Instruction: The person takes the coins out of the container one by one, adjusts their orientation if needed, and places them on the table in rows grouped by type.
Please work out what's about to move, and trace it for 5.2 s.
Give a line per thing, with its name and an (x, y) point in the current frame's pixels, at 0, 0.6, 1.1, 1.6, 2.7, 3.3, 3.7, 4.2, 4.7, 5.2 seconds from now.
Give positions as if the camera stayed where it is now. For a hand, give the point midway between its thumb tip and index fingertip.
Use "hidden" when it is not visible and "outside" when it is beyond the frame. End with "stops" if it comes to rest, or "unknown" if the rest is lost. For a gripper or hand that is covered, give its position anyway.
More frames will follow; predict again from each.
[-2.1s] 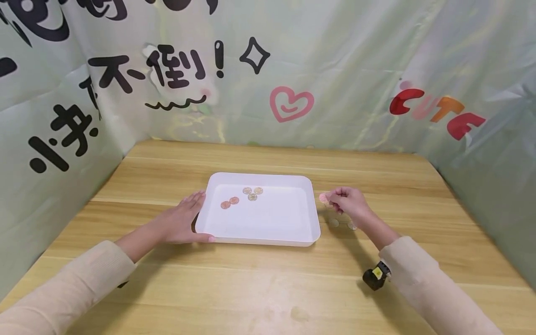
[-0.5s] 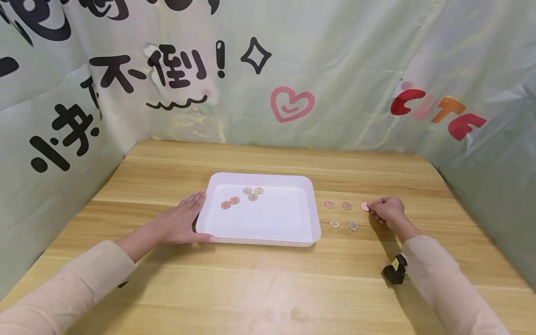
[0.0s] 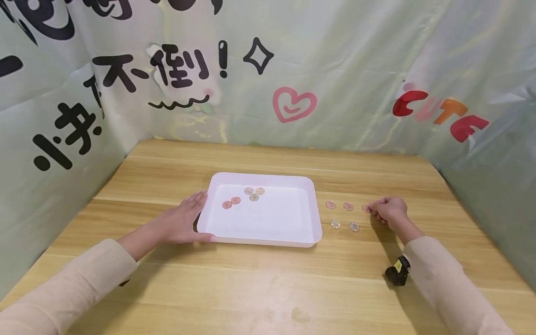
silver coin: (254, 197) (254, 197) (254, 197) (254, 197) (254, 197) (254, 197) (254, 197) (256, 198) (258, 199) (278, 196)
right hand: (376, 207) (358, 190) (331, 184) (307, 182) (258, 188) (257, 195) (257, 198) (262, 198) (265, 197) (285, 197)

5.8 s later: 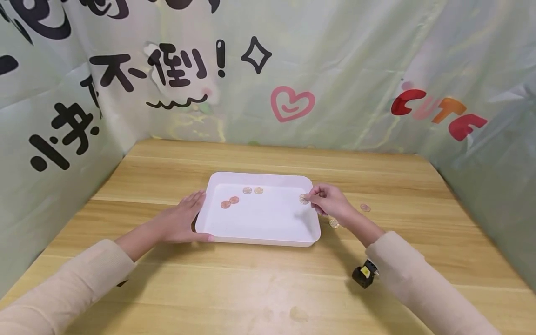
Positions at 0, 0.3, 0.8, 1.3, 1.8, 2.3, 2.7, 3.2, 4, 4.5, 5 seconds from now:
silver coin: (304, 198) (318, 198) (343, 207) (365, 222) (371, 226) stops
right hand: (313, 200) (325, 201) (353, 209) (374, 224) (380, 228) (375, 215) (349, 200) (322, 190) (283, 181) (261, 187) (262, 191)

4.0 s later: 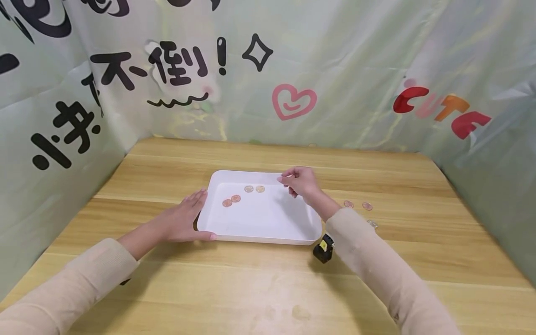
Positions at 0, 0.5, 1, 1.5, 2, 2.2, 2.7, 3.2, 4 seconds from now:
silver coin: (260, 189) (260, 189) (260, 189) (259, 194) (259, 194) (259, 195) (275, 187) (294, 188) (331, 193)
right hand: (284, 179) (263, 185) (264, 189) (261, 194) (262, 195) (265, 194) (280, 187) (301, 189) (338, 194)

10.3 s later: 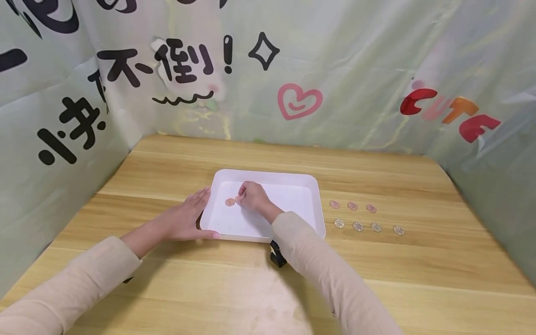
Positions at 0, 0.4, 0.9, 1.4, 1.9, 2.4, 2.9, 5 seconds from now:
copper coin: (239, 199) (241, 197) (246, 196) (259, 195) (273, 198) (303, 197) (334, 197) (394, 211)
right hand: (242, 199) (244, 200) (252, 196) (265, 196) (281, 199) (312, 198) (341, 199) (403, 216)

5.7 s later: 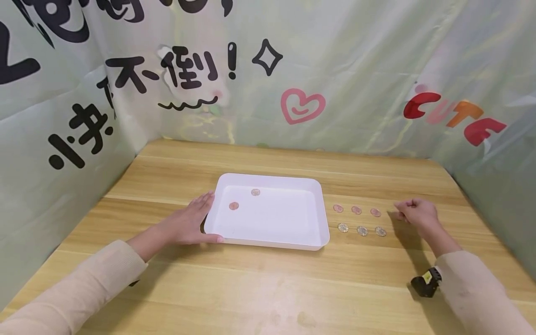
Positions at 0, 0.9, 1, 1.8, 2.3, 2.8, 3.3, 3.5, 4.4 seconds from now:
right hand: (403, 208) (347, 193) (343, 193) (297, 184) (265, 184) (241, 192) (235, 202) (235, 204) (237, 207)

